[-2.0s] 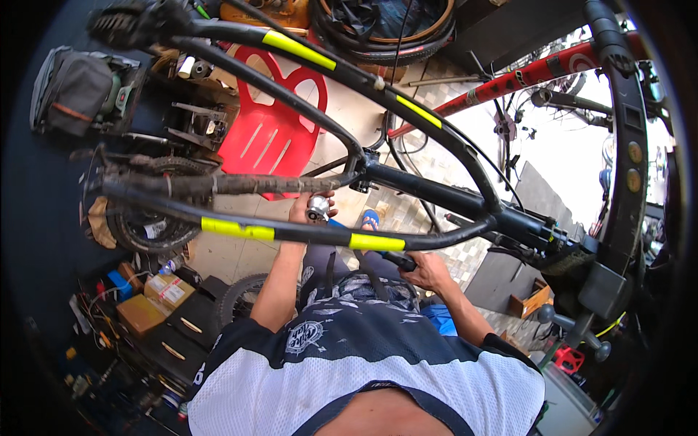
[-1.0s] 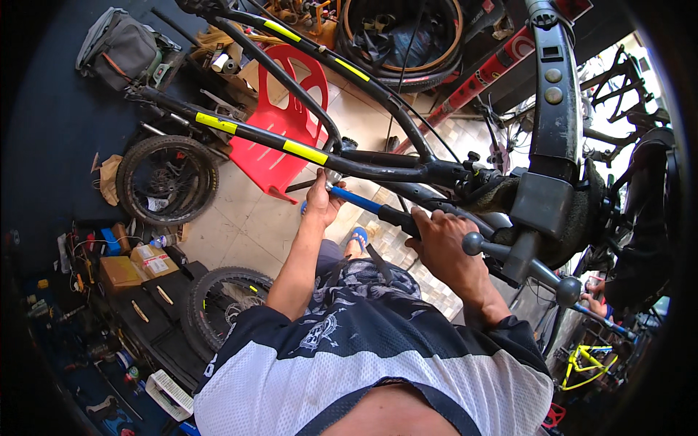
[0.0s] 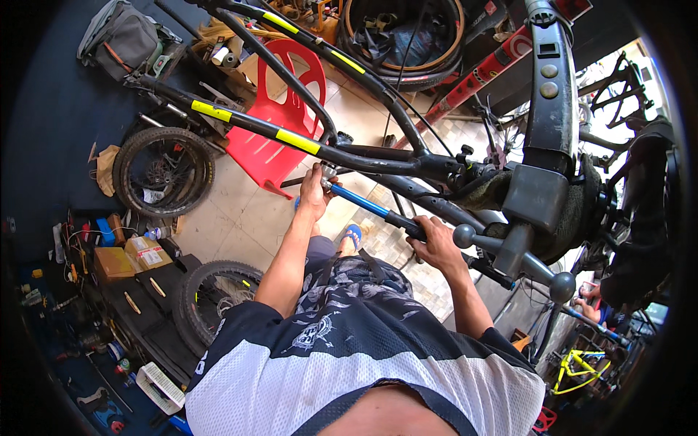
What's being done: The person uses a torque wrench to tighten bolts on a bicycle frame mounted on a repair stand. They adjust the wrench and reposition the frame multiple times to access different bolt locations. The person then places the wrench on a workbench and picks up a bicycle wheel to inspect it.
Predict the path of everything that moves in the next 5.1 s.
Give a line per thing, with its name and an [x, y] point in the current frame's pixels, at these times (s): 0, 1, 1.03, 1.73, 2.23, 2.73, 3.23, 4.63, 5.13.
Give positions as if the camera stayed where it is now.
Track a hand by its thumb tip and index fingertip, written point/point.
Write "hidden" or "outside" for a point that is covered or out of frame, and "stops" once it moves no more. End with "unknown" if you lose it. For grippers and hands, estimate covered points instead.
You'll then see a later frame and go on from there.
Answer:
left hand: [314, 162]/[324, 168] [315, 170]/[326, 168] [315, 171]/[325, 167] [326, 188]/[326, 173] [327, 189]/[323, 176] [317, 173]/[327, 174] [319, 178]/[328, 173] [332, 166]/[330, 173] [334, 166]/[330, 173]
right hand: [410, 240]/[416, 221] [408, 239]/[421, 231] [408, 238]/[421, 230] [406, 237]/[423, 231] [405, 235]/[423, 233] stops

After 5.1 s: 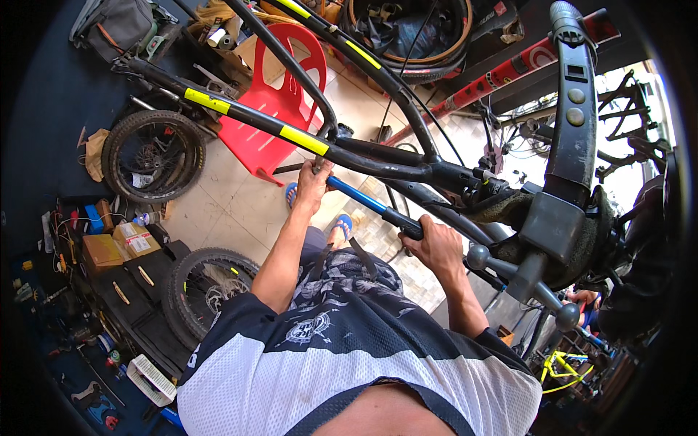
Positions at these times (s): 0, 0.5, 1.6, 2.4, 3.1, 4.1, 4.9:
right hand: [402, 237]/[425, 235] [393, 234]/[407, 229] [398, 231]/[409, 228] [406, 239]/[426, 235] [407, 244]/[428, 238] [406, 244]/[426, 238] [385, 231]/[392, 226]

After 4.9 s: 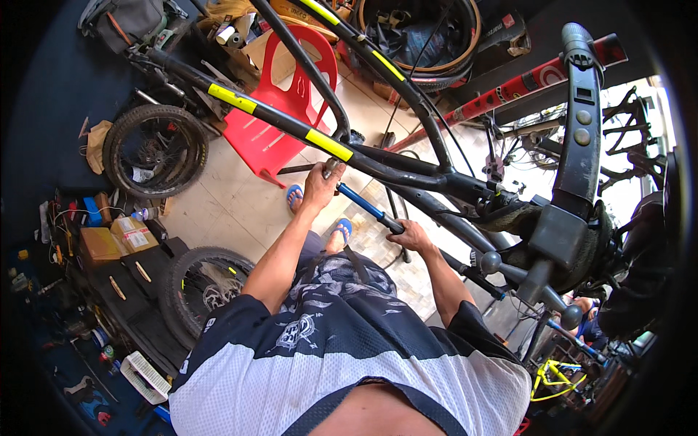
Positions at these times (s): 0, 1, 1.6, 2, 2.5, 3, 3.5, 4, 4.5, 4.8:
blue torque wrench with black grip: [366, 206] [368, 208] [368, 208] [362, 207] [350, 218] [365, 231] [364, 232] [369, 216] [375, 208] [376, 206]
silver bottom bracket socket: [332, 166] [336, 166] [336, 166] [324, 172] [291, 189] [296, 216] [309, 191] [331, 167] stops
left hand: [344, 165]/[334, 173] [347, 168]/[341, 168] [348, 168]/[340, 169] [338, 176]/[330, 172] [315, 194]/[296, 181] [319, 228]/[313, 210] [330, 203]/[322, 187] [325, 174]/[327, 172] [328, 164]/[329, 170] [327, 162]/[330, 168]
right hand: [387, 237]/[394, 232] [392, 239]/[396, 237] [391, 237]/[394, 234] [388, 233]/[393, 228] [388, 234]/[394, 229] [409, 237]/[417, 233] [402, 255]/[409, 251] [398, 253]/[406, 247] [407, 248]/[422, 236] [408, 244]/[422, 235]

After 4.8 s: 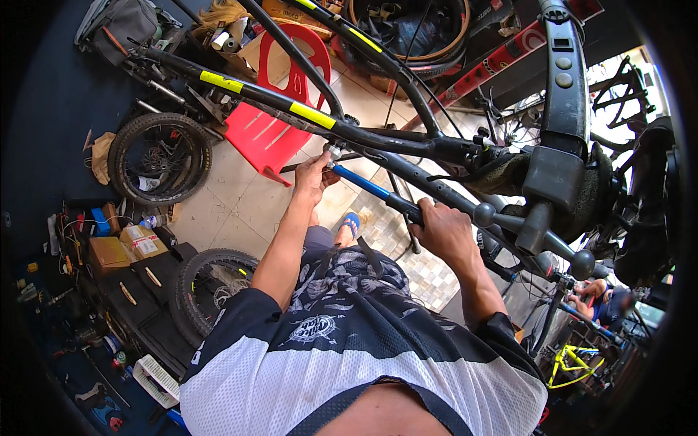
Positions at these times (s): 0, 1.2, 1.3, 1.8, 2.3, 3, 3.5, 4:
blue torque wrench with black grip: [377, 191] [377, 194] [377, 194] [378, 193] [378, 193] [378, 195] [373, 195] [368, 203]
silver bottom bracket socket: [332, 153] [332, 153] [332, 152] [332, 152] [335, 152] [333, 159] [331, 164] [318, 176]
left hand: [326, 152]/[330, 157] [339, 170]/[321, 162] [338, 168]/[320, 162] [337, 169]/[325, 161] [326, 146]/[336, 158] [323, 147]/[332, 154] [326, 148]/[335, 151] [321, 165]/[321, 167]

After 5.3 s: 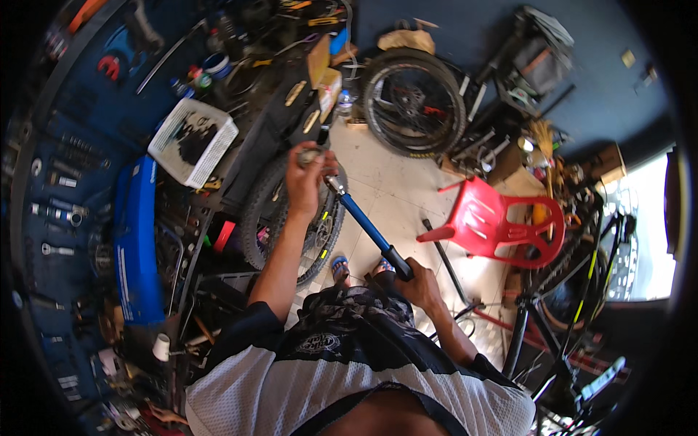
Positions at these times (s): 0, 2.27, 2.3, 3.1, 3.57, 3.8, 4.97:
blue torque wrench with black grip: [369, 228] [250, 246] [247, 248] [240, 243] [234, 248] [229, 260] [210, 287]
silver bottom bracket socket: [310, 159] [231, 259] [231, 258] [226, 257] [227, 266] [221, 279] [201, 305]
left hand: [318, 157]/[313, 145] [205, 224]/[219, 232] [205, 226]/[220, 234] [201, 227]/[213, 233] [197, 238]/[210, 243] [191, 252]/[204, 256] [168, 282]/[181, 284]
right hand: [395, 279]/[401, 270] [336, 258]/[319, 256] [345, 262]/[323, 270] [327, 259]/[296, 248] [318, 255]/[289, 234] [321, 271]/[296, 263] [295, 288]/[264, 270]

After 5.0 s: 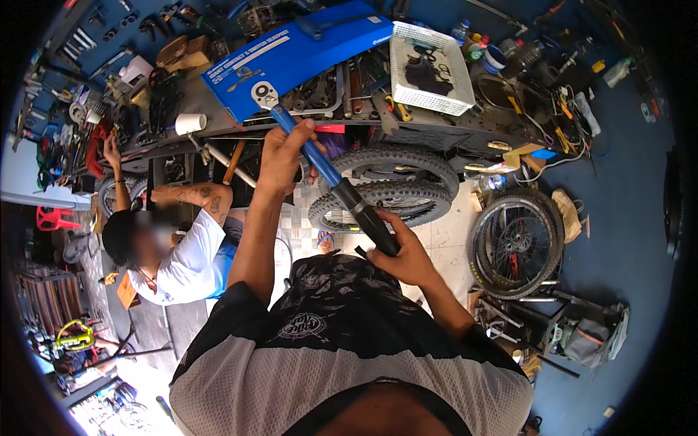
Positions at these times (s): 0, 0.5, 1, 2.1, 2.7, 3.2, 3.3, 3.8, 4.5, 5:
blue torque wrench with black grip: [328, 172] [357, 164] [410, 170] [461, 203] [444, 195] [421, 194] [410, 193] [374, 176] [354, 184] [273, 191]
silver bottom bracket socket: [302, 171] [330, 150] [389, 149] [446, 178] [431, 176] [407, 179] [394, 181] [353, 166] [336, 183] hidden
left hand: [309, 121]/[312, 136] [347, 100]/[347, 118] [417, 107]/[412, 121] [480, 145]/[471, 151] [466, 143]/[455, 152] [437, 148]/[427, 156] [423, 147]/[414, 156] [377, 126]/[371, 140] [357, 150]/[353, 159] [268, 203]/[272, 214]
right hand: [374, 260]/[370, 218] [400, 257]/[389, 215] [413, 267]/[410, 229] [453, 302]/[433, 254] [421, 278]/[447, 250] [408, 272]/[433, 245] [407, 271]/[425, 242] [386, 257]/[404, 224] [356, 257]/[364, 237] [282, 224]/[291, 223]

